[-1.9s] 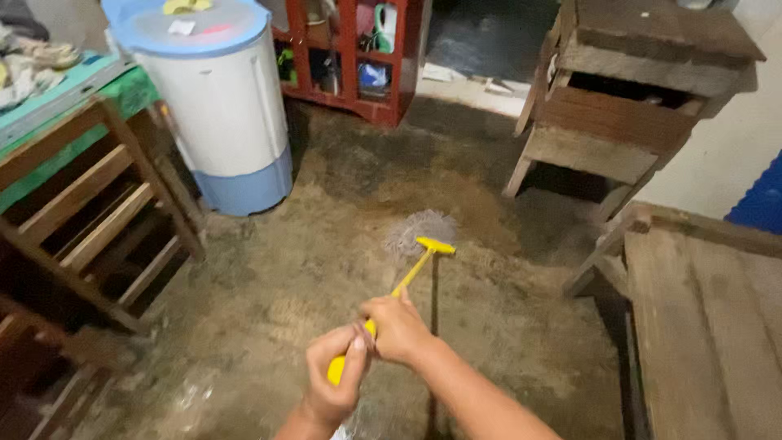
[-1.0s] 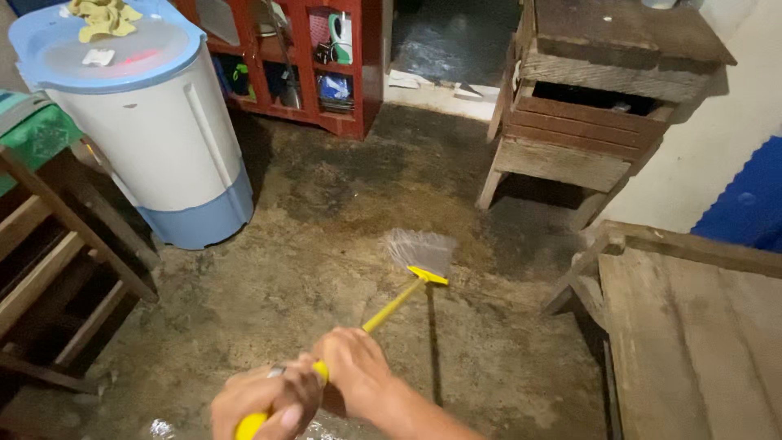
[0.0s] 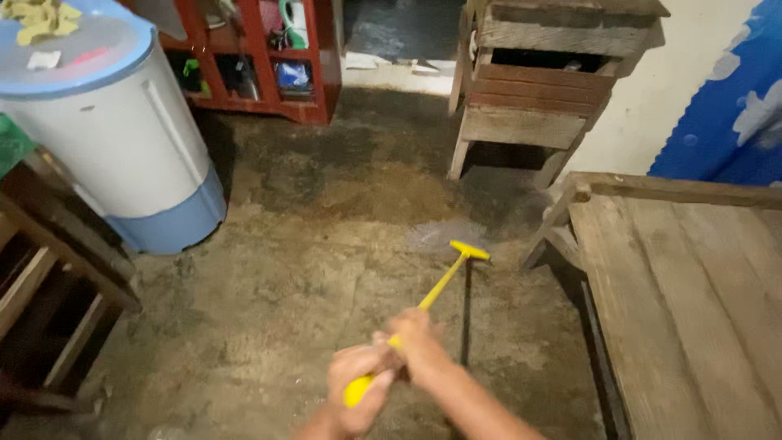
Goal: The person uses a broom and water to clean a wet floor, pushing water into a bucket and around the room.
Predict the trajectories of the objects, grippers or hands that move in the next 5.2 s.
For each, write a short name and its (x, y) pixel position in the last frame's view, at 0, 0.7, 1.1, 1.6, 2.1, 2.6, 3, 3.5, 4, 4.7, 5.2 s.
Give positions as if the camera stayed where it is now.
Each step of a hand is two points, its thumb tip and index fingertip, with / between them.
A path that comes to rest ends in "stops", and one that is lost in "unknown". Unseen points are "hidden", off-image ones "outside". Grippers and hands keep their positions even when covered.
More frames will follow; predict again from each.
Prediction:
yellow-handled string mop: (442, 282) (292, 368) (172, 427) (139, 418) (213, 279) (240, 224) (227, 231) (247, 225) (198, 341) (271, 409) (378, 352)
left hand: (389, 381)/(384, 382) outside outside outside (188, 362)/(189, 372) (228, 285)/(230, 288) (201, 295)/(205, 305) (269, 300)/(262, 310) outside outside outside
right hand: (389, 328)/(395, 332) (251, 401)/(238, 388) outside outside (209, 357)/(214, 342) (240, 297)/(244, 290) (218, 308)/(210, 308) (263, 302)/(264, 294) outside outside (291, 410)/(298, 401)

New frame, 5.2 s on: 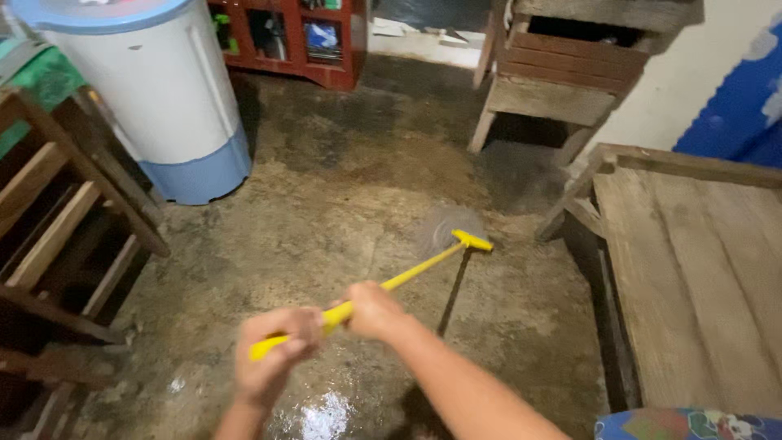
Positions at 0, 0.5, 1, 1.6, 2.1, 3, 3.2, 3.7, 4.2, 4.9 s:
yellow-handled string mop: (420, 268) (481, 226) (553, 175) (537, 141) (530, 110) (540, 138) (539, 150) (566, 109) (555, 89) (551, 77)
left hand: (299, 343)/(295, 352) (378, 253)/(380, 268) (499, 211)/(493, 222) (504, 167)/(502, 173) (483, 117)/(480, 129) (558, 173)/(549, 181) (563, 200)/(550, 203) (569, 140)/(554, 149) (551, 123)/(547, 127) (551, 101)/(542, 105)
right hand: (336, 320)/(341, 315) (395, 256)/(408, 270) (482, 223)/(479, 220) (479, 189)/(482, 194) (471, 144)/(472, 151) (502, 191)/(493, 186) (511, 211)/(506, 195) (513, 163)/(522, 167) (520, 134)/(518, 135) (514, 132)/(515, 132)

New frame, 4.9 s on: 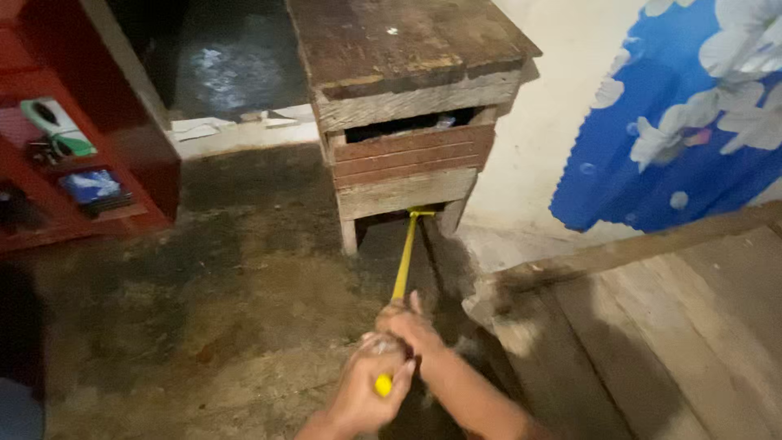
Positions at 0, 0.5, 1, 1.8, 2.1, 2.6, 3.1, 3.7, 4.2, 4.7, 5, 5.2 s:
yellow-handled string mop: (404, 262) (397, 263) (394, 285) (390, 285) (405, 258) (410, 338) outside (401, 324) (393, 293) (390, 423) outside outside
left hand: (409, 365)/(397, 374) (389, 353)/(385, 361) (386, 388)/(382, 398) (388, 392)/(388, 403) (405, 352)/(395, 363) outside outside outside (419, 387)/(410, 392) outside outside outside
right hand: (382, 340)/(384, 339) (363, 341)/(365, 323) (357, 379)/(352, 376) (345, 370)/(360, 372) (380, 335)/(381, 328) (398, 422)/(394, 402) outside (405, 425)/(395, 377) (435, 392)/(409, 323) outside outside outside

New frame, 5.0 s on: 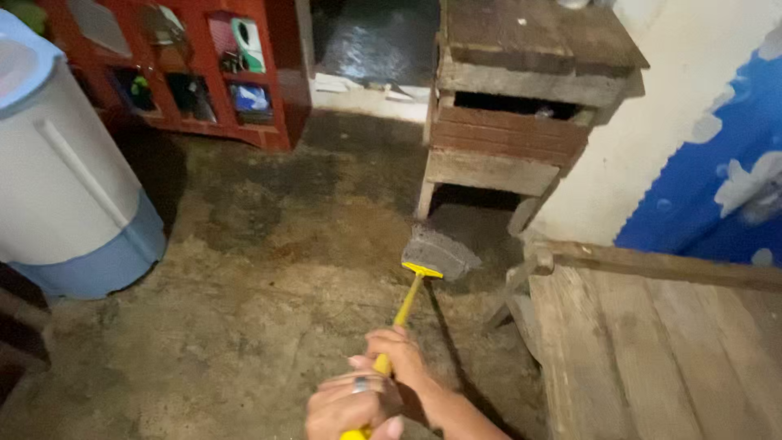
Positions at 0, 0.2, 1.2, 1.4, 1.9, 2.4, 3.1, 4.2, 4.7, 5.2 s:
yellow-handled string mop: (408, 302) (410, 298) outside outside outside outside outside outside outside outside
left hand: (399, 409)/(376, 419) (413, 411)/(401, 415) outside outside outside outside outside unknown
right hand: (366, 355)/(367, 352) (395, 342)/(390, 344) outside outside outside outside outside outside outside outside

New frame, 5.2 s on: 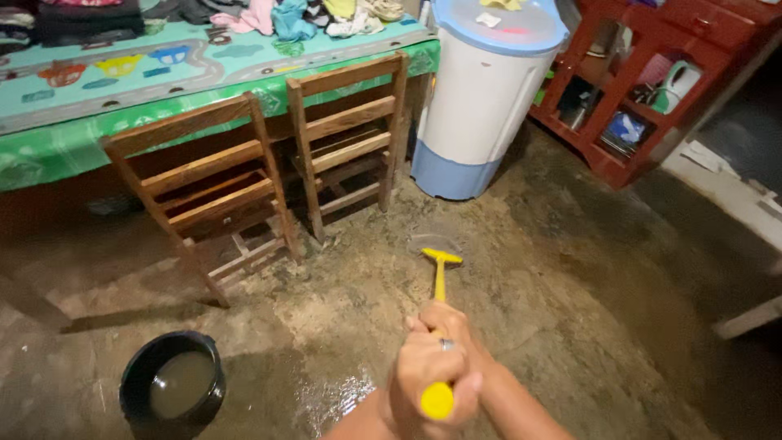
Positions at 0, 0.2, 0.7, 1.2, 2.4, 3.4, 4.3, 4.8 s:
yellow-handled string mop: (440, 281) (450, 281) (474, 416) (509, 406) outside (338, 354) (357, 366) (353, 350)
left hand: (472, 379)/(445, 384) (461, 371)/(444, 380) outside outside outside outside outside outside
right hand: (409, 326)/(433, 337) (425, 314)/(434, 329) outside outside outside (303, 414)/(337, 415) (304, 422)/(330, 421) (327, 408)/(335, 403)

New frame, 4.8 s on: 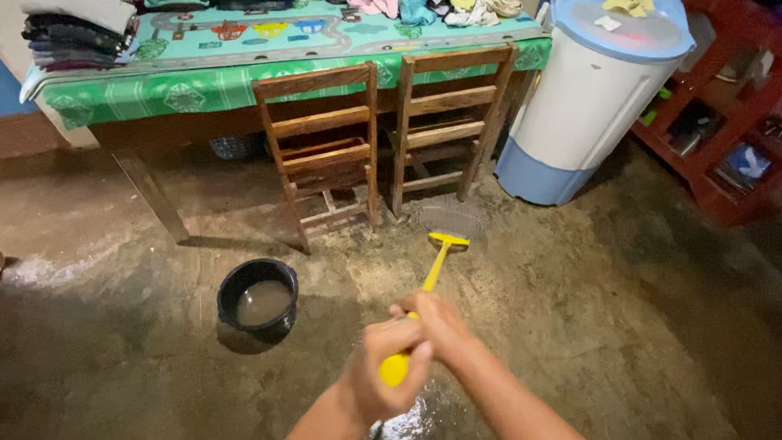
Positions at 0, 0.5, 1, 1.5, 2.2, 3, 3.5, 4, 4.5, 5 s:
yellow-handled string mop: (436, 268) (401, 275) (283, 377) (276, 368) (339, 327) (309, 374) outside (450, 426) (606, 395) (646, 439)
left hand: (424, 351)/(419, 358) (380, 371)/(376, 377) outside outside outside outside outside outside (494, 406)/(471, 397) (510, 375)/(485, 376)
right hand: (400, 318)/(405, 319) (366, 328)/(379, 326) (257, 412)/(290, 416) (265, 425)/(274, 414) (312, 389)/(327, 379) (265, 404)/(286, 399) (230, 427)/outside (367, 384)/(380, 404) (503, 366)/(513, 382) (514, 375)/(518, 397)

